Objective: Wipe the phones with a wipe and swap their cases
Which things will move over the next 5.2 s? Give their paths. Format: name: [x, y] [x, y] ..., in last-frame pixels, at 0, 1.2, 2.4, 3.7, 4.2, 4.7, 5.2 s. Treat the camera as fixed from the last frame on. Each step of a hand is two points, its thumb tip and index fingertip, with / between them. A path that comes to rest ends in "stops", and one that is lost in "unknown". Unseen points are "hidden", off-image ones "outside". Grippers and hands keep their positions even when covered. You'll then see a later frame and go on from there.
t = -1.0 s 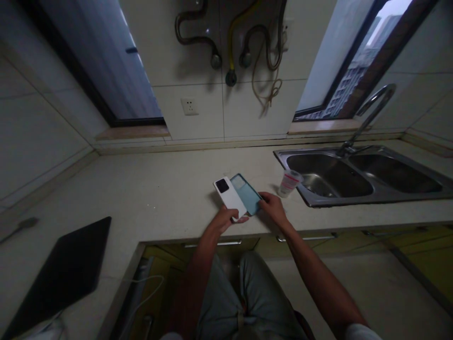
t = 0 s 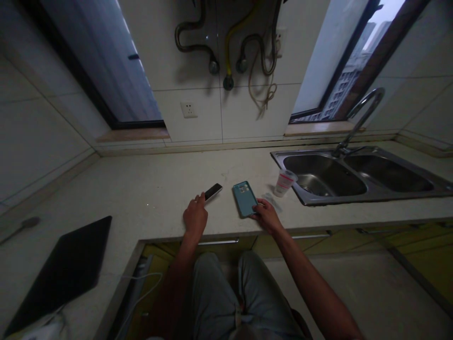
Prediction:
white smartphone: [210, 194] [214, 200] [213, 204] stops
clear bottle with pink label: [284, 183] [284, 183] [287, 182] [297, 201] [301, 200] [321, 200] [326, 200]
left hand: [200, 206]/[203, 194] [211, 213]/[210, 201] [273, 207]/[270, 196] [270, 198]/[271, 194] [266, 195]/[271, 198] [276, 202]/[272, 194] [271, 198]/[265, 186]
right hand: [253, 206]/[255, 202] [256, 215]/[254, 204] [281, 185]/[285, 179] [297, 199]/[294, 197] [308, 198]/[302, 197] [331, 198]/[327, 195] [321, 198]/[320, 193]

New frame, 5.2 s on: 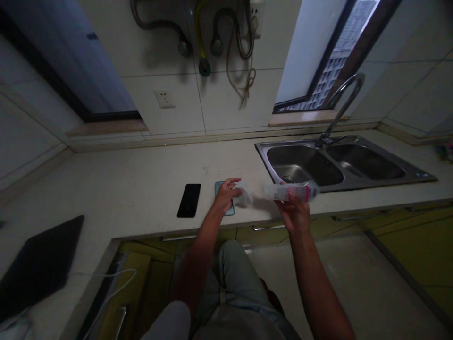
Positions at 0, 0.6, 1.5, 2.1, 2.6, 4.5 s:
clear bottle with pink label: [292, 193] [267, 187] [264, 186] [269, 188] [270, 183] [262, 182]
left hand: [243, 192]/[240, 180] [240, 195]/[244, 190] [233, 192]/[238, 186] [236, 191]/[242, 188] [235, 195]/[240, 193] [211, 191]/[218, 191]
right hand: [288, 191]/[289, 185] [257, 191]/[261, 181] [262, 188]/[263, 181] [263, 187]/[266, 181] [262, 184]/[265, 181] [239, 183]/[241, 188]

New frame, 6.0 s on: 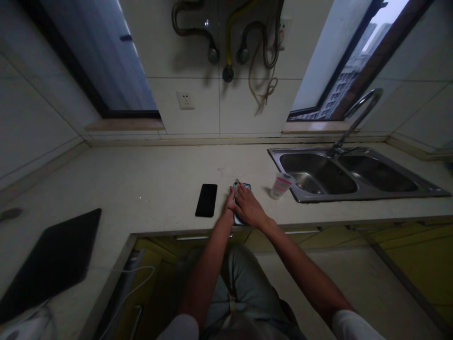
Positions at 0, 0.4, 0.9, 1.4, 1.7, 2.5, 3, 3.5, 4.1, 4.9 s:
teal cartoon phone case: [241, 201] [241, 202] [241, 205] [240, 205] [242, 205] [238, 202] [238, 205] [240, 208] [243, 212] [240, 207]
small white wipe: [237, 185] [238, 219] [245, 205] [240, 194] [248, 188] [235, 210] [246, 214] [253, 196] [241, 185] [240, 224]
right hand: [231, 207]/[232, 192] [241, 233]/[236, 223] [241, 229]/[243, 209] [242, 201]/[240, 192] [250, 191]/[246, 189] [238, 218]/[231, 216] [255, 222]/[247, 226] [257, 197]/[259, 195] [242, 189]/[241, 189] [241, 249]/[235, 231]

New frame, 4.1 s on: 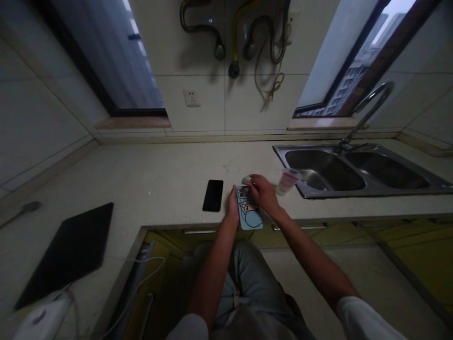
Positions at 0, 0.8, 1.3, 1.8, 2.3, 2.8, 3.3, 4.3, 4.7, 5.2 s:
teal cartoon phone case: [248, 207] [246, 202] [245, 204] [244, 198] [244, 203] [245, 204] [243, 203] [247, 197] [248, 197] [254, 197]
small white wipe: [247, 180] [246, 218] [247, 191] [237, 191] [245, 218] [258, 213] [262, 211] [256, 201] [268, 202] [274, 200]
left hand: [238, 186]/[248, 184] [229, 186]/[241, 182] [234, 185]/[247, 182] [232, 187]/[246, 185] [229, 186]/[242, 184] [229, 186]/[246, 185] [226, 187]/[242, 184] [235, 184]/[243, 186] [245, 189]/[241, 188] [245, 191]/[240, 186]
right hand: [248, 183]/[247, 184] [247, 242]/[241, 224] [239, 205]/[243, 187] [229, 213]/[229, 192] [249, 237]/[240, 225] [258, 226]/[253, 219] [258, 230]/[248, 226] [251, 215]/[249, 203] [265, 201]/[267, 199] [272, 198]/[276, 198]

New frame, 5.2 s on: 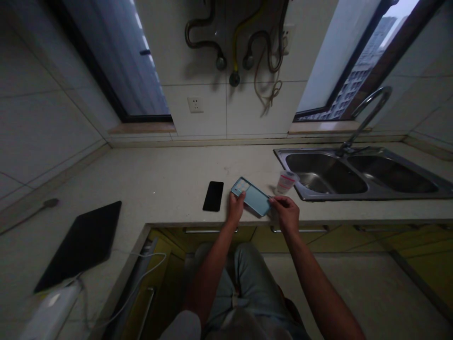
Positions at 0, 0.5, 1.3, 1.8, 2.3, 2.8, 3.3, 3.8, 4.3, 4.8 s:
white smartphone: [214, 195] [214, 194] [233, 197] [244, 203] [244, 203] [243, 199] [238, 196] [242, 198] [245, 195] [237, 196]
small white wipe: [272, 201] [262, 202] [267, 189] [245, 190] [242, 184] [239, 210] [246, 196] [247, 192] [234, 186] [243, 207]
left hand: [244, 192]/[239, 188] [222, 196]/[209, 185] [233, 192]/[242, 192] [240, 184]/[247, 184] [235, 186]/[251, 188] [227, 188]/[248, 186] [228, 187]/[245, 183] [234, 186]/[249, 185] [236, 190]/[249, 185] [226, 188]/[238, 182]
right hand: [270, 199]/[274, 199] [260, 195]/[261, 197] [275, 182]/[273, 186] [248, 179]/[247, 178] [239, 193]/[237, 182] [235, 234]/[232, 210] [233, 215]/[237, 194] [241, 202]/[247, 185] [225, 203]/[226, 190] [245, 227]/[234, 214]

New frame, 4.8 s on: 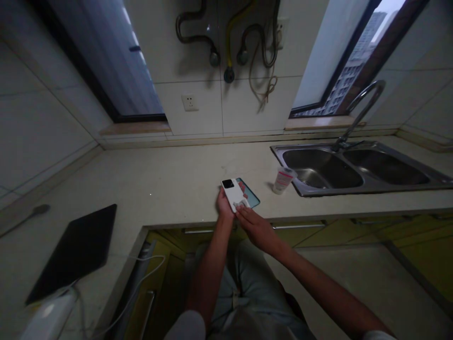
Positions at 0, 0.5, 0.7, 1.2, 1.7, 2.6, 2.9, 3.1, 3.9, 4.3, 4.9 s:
white smartphone: [235, 195] [232, 194] [235, 195] [242, 197] [244, 204] [241, 194] [243, 201] [246, 206] [245, 205] [241, 196] [241, 198]
small white wipe: [241, 205] [242, 204] [246, 211] [244, 177] [236, 182] [245, 208] [243, 190] [240, 183] [240, 187] [245, 208] [252, 207]
left hand: [223, 187]/[236, 180] [222, 184]/[237, 181] [224, 185]/[236, 183] [227, 183]/[241, 181] [228, 183]/[245, 182] [226, 186]/[245, 183] [230, 185]/[247, 183] [231, 184]/[248, 182] [227, 186]/[248, 185] [227, 186]/[243, 183] [225, 186]/[243, 182]
right hand: [244, 225]/[233, 213] [254, 217]/[237, 206] [254, 213]/[244, 202] [248, 182]/[243, 173] [231, 197]/[231, 182] [243, 231]/[242, 208] [239, 202]/[242, 185] [234, 195]/[238, 179] [238, 195]/[240, 181] [242, 223]/[241, 205] [260, 215]/[248, 212]

